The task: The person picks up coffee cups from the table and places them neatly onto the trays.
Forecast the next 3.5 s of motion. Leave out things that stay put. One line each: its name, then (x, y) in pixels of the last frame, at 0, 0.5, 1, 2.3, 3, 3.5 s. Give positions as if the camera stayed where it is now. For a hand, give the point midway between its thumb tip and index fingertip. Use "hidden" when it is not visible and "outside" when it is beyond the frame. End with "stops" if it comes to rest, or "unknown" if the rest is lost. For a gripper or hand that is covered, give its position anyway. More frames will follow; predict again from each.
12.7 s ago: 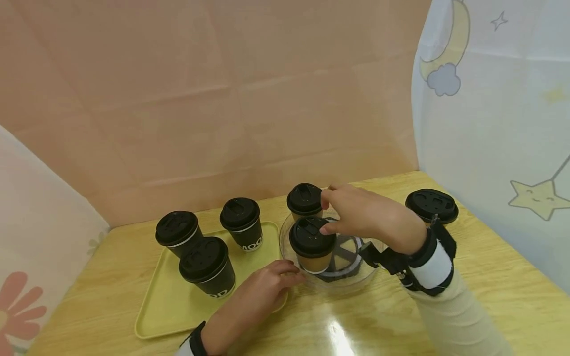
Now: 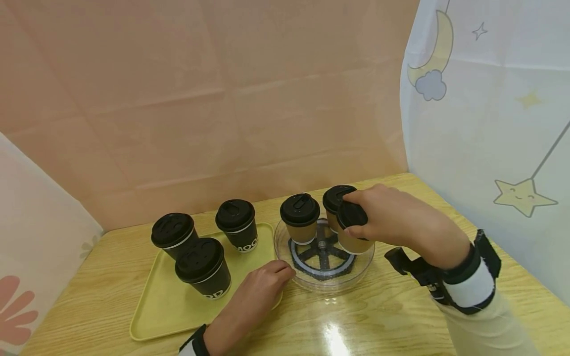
brown paper coffee cup with black lid: (354, 228) (335, 240) (327, 245) stops
right hand: (350, 217) (330, 230) (321, 237) (320, 243) stops

